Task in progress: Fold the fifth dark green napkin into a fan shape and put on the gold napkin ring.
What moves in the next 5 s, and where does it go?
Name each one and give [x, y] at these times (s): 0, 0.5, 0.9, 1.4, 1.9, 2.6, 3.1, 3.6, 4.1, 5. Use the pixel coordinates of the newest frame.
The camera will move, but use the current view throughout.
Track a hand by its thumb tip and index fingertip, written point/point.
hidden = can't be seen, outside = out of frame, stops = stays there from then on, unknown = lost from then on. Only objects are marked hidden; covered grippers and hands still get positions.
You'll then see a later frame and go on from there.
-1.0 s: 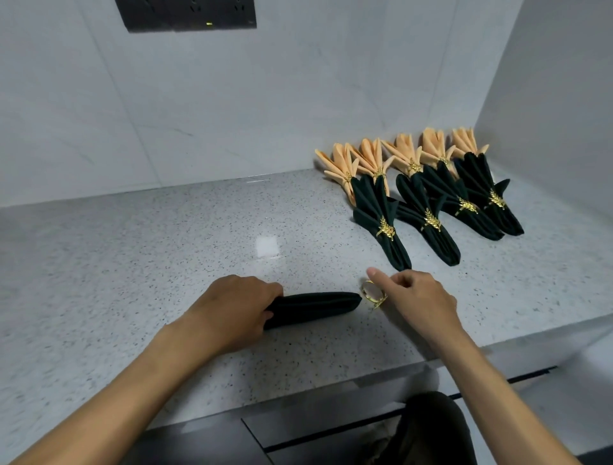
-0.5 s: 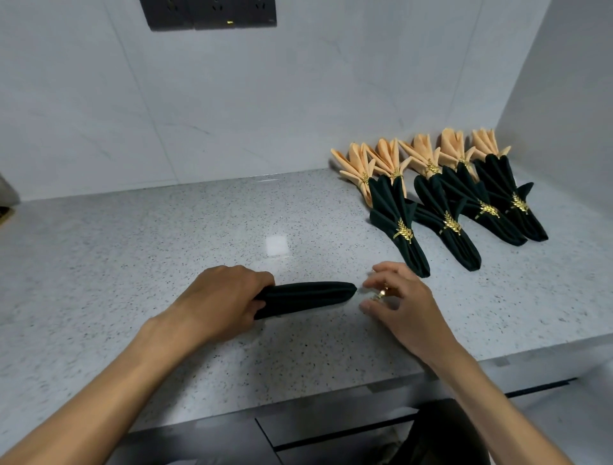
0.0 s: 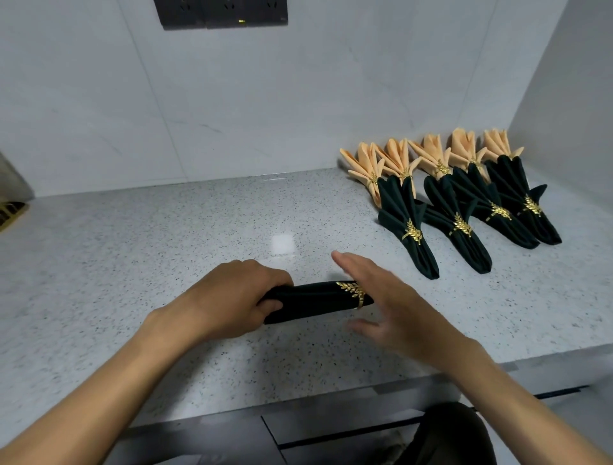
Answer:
dark green cloth napkin: [301, 301] [304, 310] [298, 326] [296, 320] [296, 315] [308, 306] [316, 306] [319, 308] [320, 313] [329, 281]
gold leaf napkin ring: [354, 292] [345, 304] [319, 322] [326, 321] [315, 318] [312, 324] [312, 324] [312, 324] [312, 324] [338, 300]
left hand: [283, 297]/[294, 293] [286, 301]/[293, 300] [283, 314]/[285, 311] [328, 327]/[316, 317] [315, 321]/[310, 317] [277, 319]/[274, 295] [290, 305]/[295, 285] [289, 327]/[290, 327] [285, 260]/[301, 242] [329, 326]/[328, 315]
right hand: [342, 328]/[337, 251] [343, 324]/[332, 285] [320, 342]/[315, 297] [333, 331]/[331, 324] [333, 333]/[334, 330] [336, 310]/[339, 306] [343, 300]/[337, 292] [344, 316]/[347, 317] [349, 260]/[346, 255] [324, 294]/[349, 309]

